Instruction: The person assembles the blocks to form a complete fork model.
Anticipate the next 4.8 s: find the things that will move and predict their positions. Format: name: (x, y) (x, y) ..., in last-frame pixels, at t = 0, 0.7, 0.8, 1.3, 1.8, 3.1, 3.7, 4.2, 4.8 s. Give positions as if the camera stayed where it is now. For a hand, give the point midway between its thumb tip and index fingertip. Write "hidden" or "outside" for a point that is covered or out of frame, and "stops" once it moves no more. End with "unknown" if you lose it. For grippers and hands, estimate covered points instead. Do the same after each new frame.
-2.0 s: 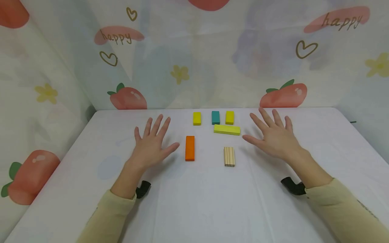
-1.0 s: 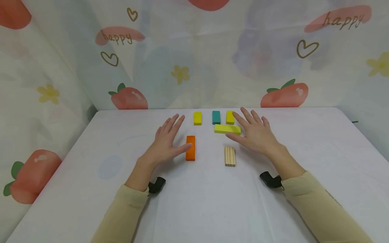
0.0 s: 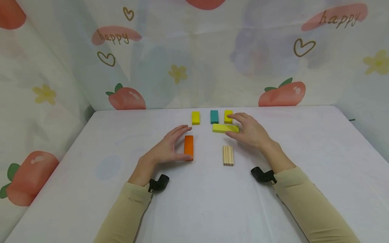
long orange block: (189, 148) (189, 148) (189, 148) (189, 148) hidden (190, 147) (196, 147) (203, 147) (208, 147)
long yellow block: (226, 128) (226, 128) (226, 128) (226, 129) (225, 129) (224, 128) (222, 127) (218, 128) (214, 128)

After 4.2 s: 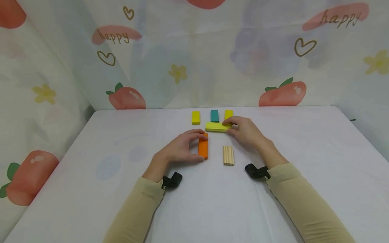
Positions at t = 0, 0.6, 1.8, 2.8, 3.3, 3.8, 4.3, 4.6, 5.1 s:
long orange block: (203, 146) (208, 147) (210, 145) (211, 145) (211, 145) (211, 144) (211, 144) (212, 144) hidden

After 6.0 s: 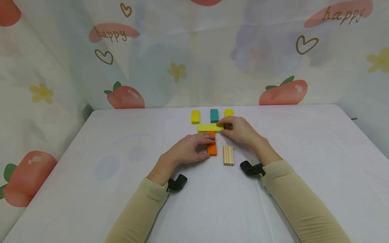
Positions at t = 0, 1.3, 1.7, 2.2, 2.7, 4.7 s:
right hand: (226, 129) (227, 122) (227, 121) (231, 125) (232, 135) (234, 158)

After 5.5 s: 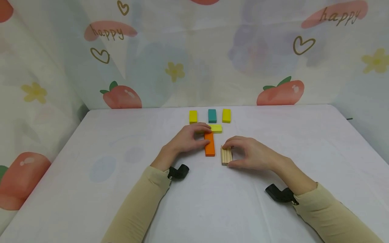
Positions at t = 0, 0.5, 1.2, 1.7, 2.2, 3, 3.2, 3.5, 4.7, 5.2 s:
striped natural wood block: (226, 155) (225, 154) (223, 152) (219, 153) (215, 156) (212, 161) (212, 163) (212, 165) (213, 169) (213, 169)
right hand: (232, 156) (231, 155) (228, 154) (224, 155) (221, 159) (218, 164) (218, 165) (218, 167) (219, 171) (219, 170)

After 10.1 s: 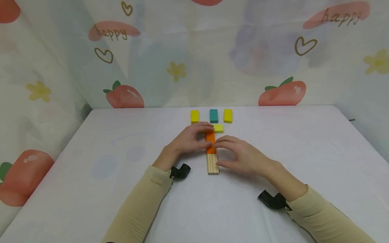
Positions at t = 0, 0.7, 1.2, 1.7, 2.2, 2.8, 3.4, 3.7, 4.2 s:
right hand: (221, 157) (226, 141) (230, 131) (231, 122) (233, 118) stops

